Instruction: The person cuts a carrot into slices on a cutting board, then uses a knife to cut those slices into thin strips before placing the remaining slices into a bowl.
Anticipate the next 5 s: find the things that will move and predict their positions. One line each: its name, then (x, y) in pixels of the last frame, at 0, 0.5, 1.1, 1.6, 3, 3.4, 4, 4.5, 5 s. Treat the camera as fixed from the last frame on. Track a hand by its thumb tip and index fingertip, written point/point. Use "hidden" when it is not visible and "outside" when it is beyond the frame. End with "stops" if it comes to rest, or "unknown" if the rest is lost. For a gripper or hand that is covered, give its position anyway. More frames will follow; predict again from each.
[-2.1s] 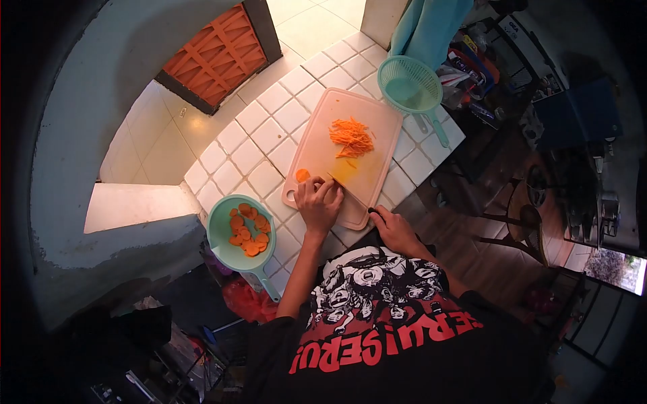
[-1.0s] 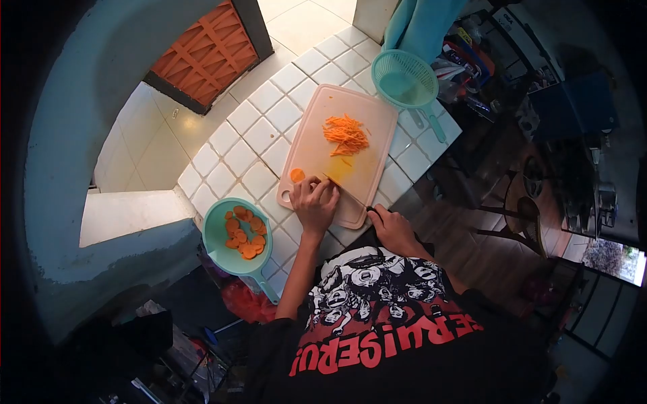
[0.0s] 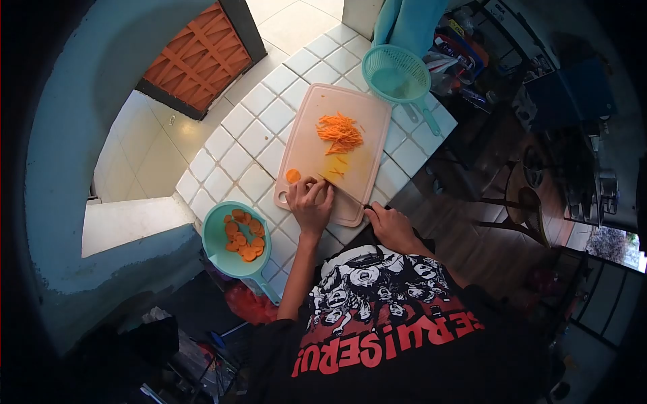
black-handled kitchen knife: (350, 196) (354, 195) (344, 193) (351, 197) (357, 195) (351, 196) (350, 197) (353, 199) (361, 179)
left hand: (329, 189)/(324, 184) (329, 188)/(324, 184) (329, 189)/(324, 185) (329, 189)/(324, 185) (326, 188)/(323, 185) (327, 189)/(323, 186) (327, 187)/(323, 186) (326, 187)/(322, 185) (330, 172)/(329, 161)
right hand: (367, 212)/(375, 215) (369, 211)/(376, 214) (361, 209)/(369, 212) (366, 212)/(375, 216) (370, 209)/(379, 213) (365, 209)/(374, 213) (365, 208)/(371, 213) (366, 209)/(375, 211) (374, 195)/(386, 197)

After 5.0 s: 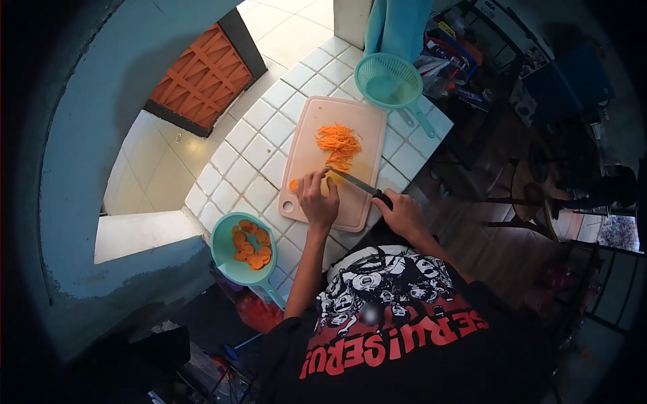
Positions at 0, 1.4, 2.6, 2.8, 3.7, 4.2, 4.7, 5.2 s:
black-handled kitchen knife: (361, 185) (356, 194) (354, 188) (352, 189) (348, 198) (344, 201) (345, 202) (339, 199)
round stack of carrot slices: (294, 185) (296, 185) (316, 190) (317, 188) stops
left hand: (330, 180)/(328, 169) (302, 186)/(293, 177) (317, 197)/(311, 183) (321, 194)/(310, 184) (326, 194)/(314, 187) (323, 197)/(313, 190) stops
right hand: (374, 199)/(386, 201) (371, 206)/(379, 202) (367, 205)/(373, 205) (367, 205)/(371, 205) (364, 210)/(367, 211) (361, 212)/(365, 213) (362, 211)/(366, 211) (355, 209)/(363, 212)

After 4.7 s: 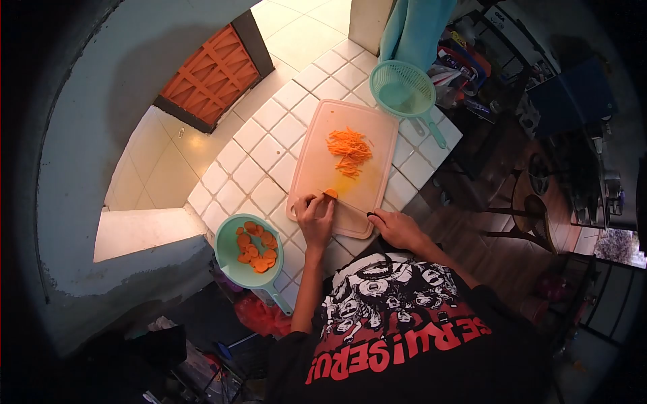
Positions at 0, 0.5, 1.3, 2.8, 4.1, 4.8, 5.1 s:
black-handled kitchen knife: (354, 208) (348, 205) (384, 210) (365, 205) (364, 201) (371, 203) (365, 202)
left hand: (332, 203)/(322, 197) (331, 203)/(323, 196) (329, 199)/(322, 190) (343, 199)/(337, 196) stops
right hand: (371, 218)/(374, 218) (364, 216)/(371, 219) (402, 226)/(404, 232) (382, 218)/(387, 221) (383, 212)/(391, 215) stops

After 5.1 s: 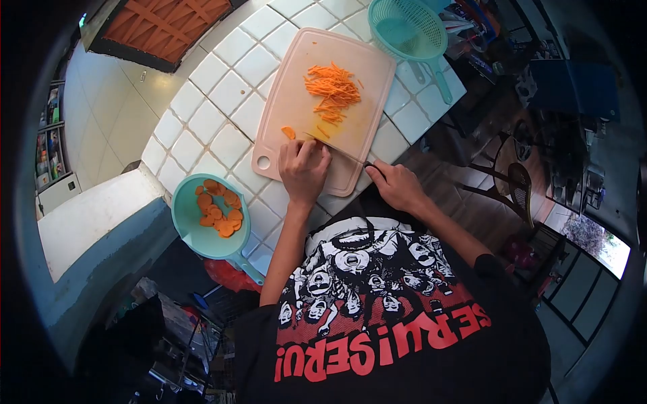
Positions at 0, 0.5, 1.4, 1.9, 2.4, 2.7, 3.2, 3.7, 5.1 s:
black-handled kitchen knife: (348, 155) (347, 154) (353, 146) (350, 155) (355, 145) (338, 146) (339, 146) (338, 147) (346, 135)
left hand: (323, 149)/(316, 146) (323, 150)/(315, 146) (324, 148)/(317, 137) (306, 149)/(309, 129) (312, 141)/(308, 129) (321, 138)/(315, 130) (321, 138)/(316, 131) (322, 137)/(317, 132) (323, 144)/(319, 138)
right hand: (368, 169)/(378, 176) (368, 169)/(378, 174) (376, 166)/(384, 180) (368, 173)/(381, 171) (374, 167)/(380, 175) (359, 163)/(360, 173) (356, 163)/(358, 173) (354, 165)/(357, 171) (366, 155)/(368, 158)

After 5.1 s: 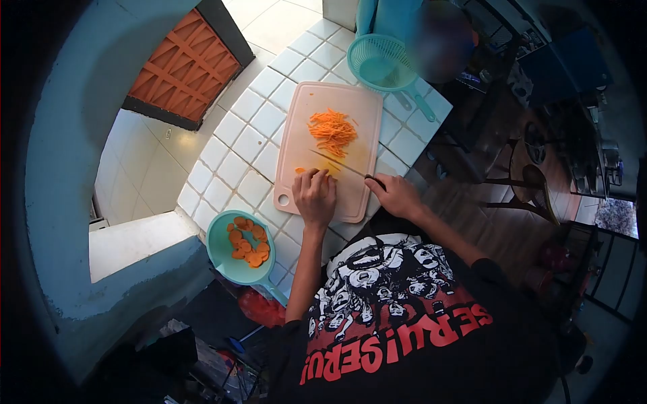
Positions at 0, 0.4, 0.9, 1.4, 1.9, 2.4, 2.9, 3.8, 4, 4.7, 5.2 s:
black-handled kitchen knife: (349, 168) (355, 167) (357, 167) (359, 167) (347, 171) (340, 176) (341, 181) (358, 176) (361, 173) (352, 142) (348, 160)
left hand: (330, 178)/(326, 173) (314, 182)/(311, 179) (321, 169)/(321, 163) (326, 167)/(329, 141) (321, 173)/(316, 169) (323, 171)/(316, 167) (324, 171)/(316, 167) (323, 168)/(314, 167) (321, 167)/(314, 167) (333, 187)/(321, 182) (332, 171)/(322, 169)
right hand: (367, 181)/(372, 186) (370, 180)/(379, 185) (371, 182)/(382, 181) (374, 181)/(388, 179) (364, 186)/(369, 191) (357, 189)/(364, 198) (355, 193)/(362, 197) (381, 184)/(392, 190) (385, 175)/(395, 187) (379, 149)/(384, 153) (372, 164)/(375, 164)

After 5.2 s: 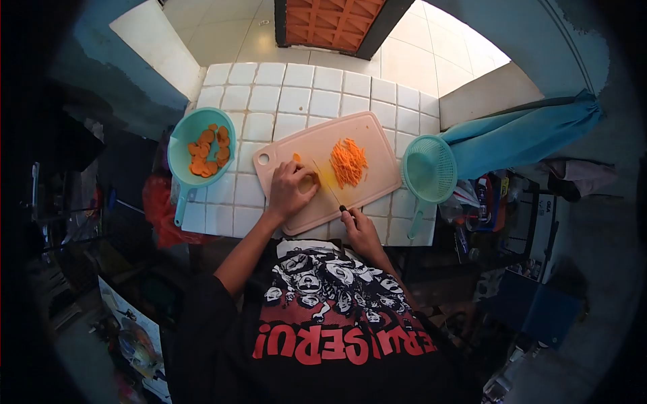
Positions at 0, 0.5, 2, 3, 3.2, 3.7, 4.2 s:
black-handled kitchen knife: (333, 193) (330, 197) (335, 201) (342, 200) (349, 211) (337, 188) (335, 188)
left hand: (315, 185)/(312, 176) (316, 186)/(311, 176) (317, 183)/(311, 178) (319, 186)/(326, 171) (318, 185)/(324, 169) (315, 182)/(317, 173) (315, 184)/(317, 174)
right hand: (343, 214)/(343, 216) (339, 219)/(340, 223) (344, 219)/(348, 223) (352, 222)/(361, 222) (361, 234)/(368, 234) (351, 209)/(351, 213) (349, 206)/(350, 210)

